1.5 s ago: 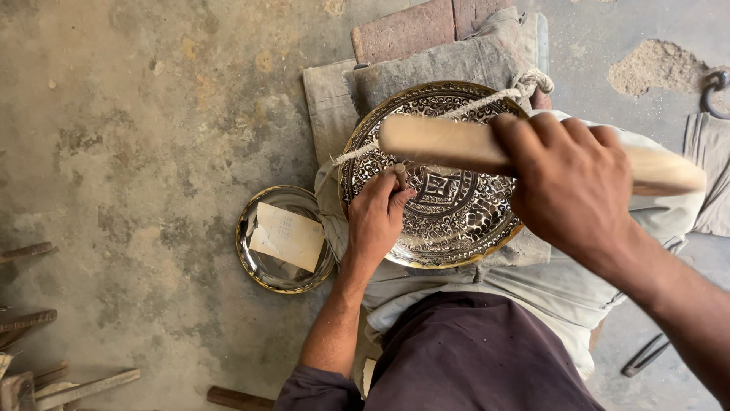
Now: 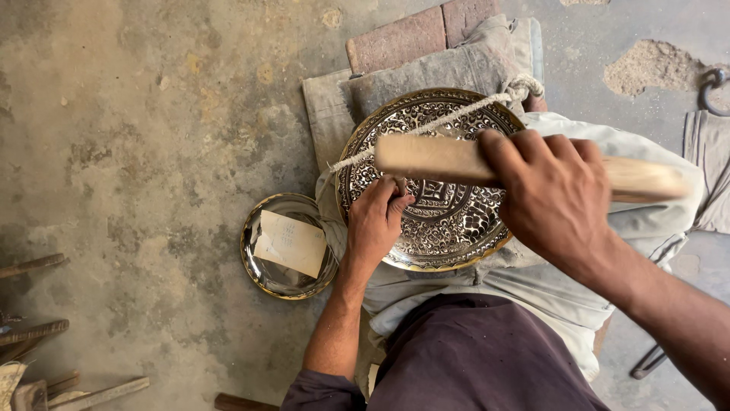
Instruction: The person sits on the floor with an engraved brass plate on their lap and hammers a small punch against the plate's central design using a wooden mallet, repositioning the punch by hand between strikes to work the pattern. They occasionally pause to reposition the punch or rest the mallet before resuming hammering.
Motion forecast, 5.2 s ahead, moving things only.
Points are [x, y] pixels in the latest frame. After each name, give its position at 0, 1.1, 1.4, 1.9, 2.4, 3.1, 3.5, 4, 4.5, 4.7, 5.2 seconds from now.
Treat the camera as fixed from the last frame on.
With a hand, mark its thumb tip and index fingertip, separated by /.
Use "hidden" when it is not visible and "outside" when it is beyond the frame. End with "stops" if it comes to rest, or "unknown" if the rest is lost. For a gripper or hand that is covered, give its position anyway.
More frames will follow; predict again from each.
wooden mallet stick: [534, 168] [671, 248] [664, 246] [657, 239] [620, 142] [572, 140] [630, 88] [646, 96] [625, 100] [623, 97] [631, 109]
small metal punch: [399, 185] [325, 228] [343, 229] [328, 190] [408, 187] [412, 180] [463, 155] [467, 152] [452, 157] [455, 157] [459, 164]
left hand: [413, 193]/[402, 182] [351, 235]/[339, 223] [362, 238]/[347, 229] [347, 197]/[330, 185] [427, 197]/[412, 179] [436, 187]/[423, 186] [478, 164]/[467, 145] [478, 164]/[470, 149] [472, 163]/[460, 163] stops
right hand: [508, 169]/[491, 135] [627, 246]/[644, 243] [621, 245]/[647, 240] [618, 241]/[645, 231] [589, 196]/[617, 161] [573, 149]/[545, 110] [645, 116]/[644, 50] [625, 98]/[587, 65] [604, 100]/[565, 71] [600, 87]/[567, 53] [588, 103]/[558, 79]

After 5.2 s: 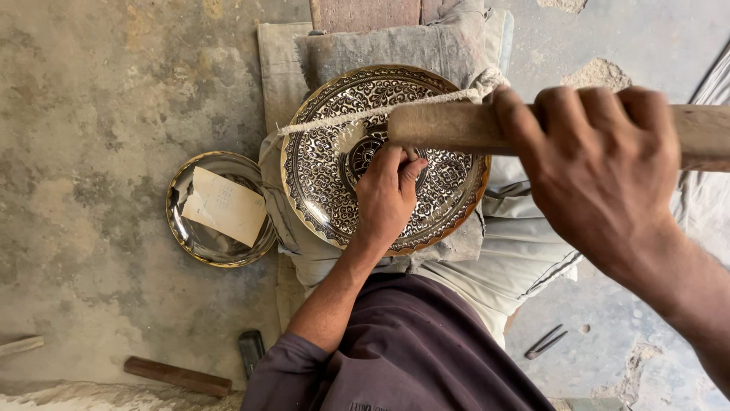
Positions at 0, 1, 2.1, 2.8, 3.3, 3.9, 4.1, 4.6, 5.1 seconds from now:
wooden mallet stick: [576, 132] [574, 145] [589, 138] [506, 150] [428, 170] [551, 152] [566, 172] [565, 180] [569, 118]
small metal punch: [408, 154] [412, 154] [419, 147] hidden hidden [406, 166] [424, 159] [415, 139] [423, 150]
left hand: [423, 158]/[409, 149] [423, 163]/[413, 150] [427, 164]/[421, 147] [405, 181]/[388, 180] [401, 191]/[398, 190] [417, 173]/[407, 165] [431, 172]/[428, 154] [424, 157]/[427, 138] [423, 172]/[424, 143]
right hand: [540, 117]/[517, 86] [553, 142]/[537, 110] [563, 128]/[534, 103] [438, 160]/[402, 124] [412, 172]/[388, 143] [517, 140]/[501, 114] [558, 171]/[551, 145] [570, 204]/[584, 176] [563, 159]/[582, 122]

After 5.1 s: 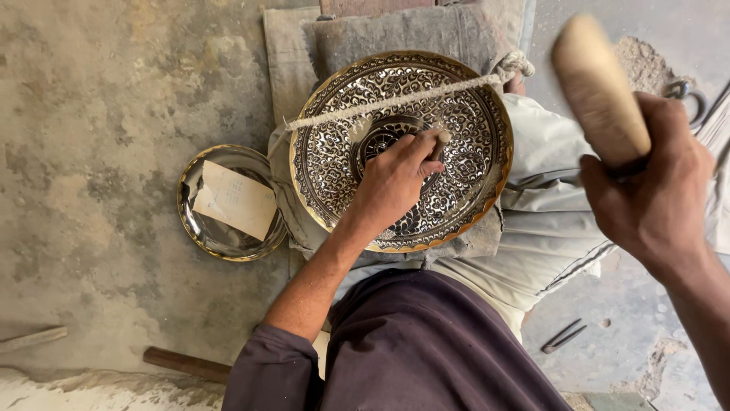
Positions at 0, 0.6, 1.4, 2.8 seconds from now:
wooden mallet stick: [607, 105] [575, 132] [578, 129] [563, 126]
small metal punch: [440, 142] [412, 160] [414, 153] [409, 154]
left hand: [441, 164]/[442, 133] [430, 164]/[416, 156] [431, 164]/[423, 154] [430, 165]/[417, 158]
right hand: [599, 151]/[622, 110] [547, 122]/[526, 96] [563, 121]/[551, 85] [544, 124]/[530, 96]

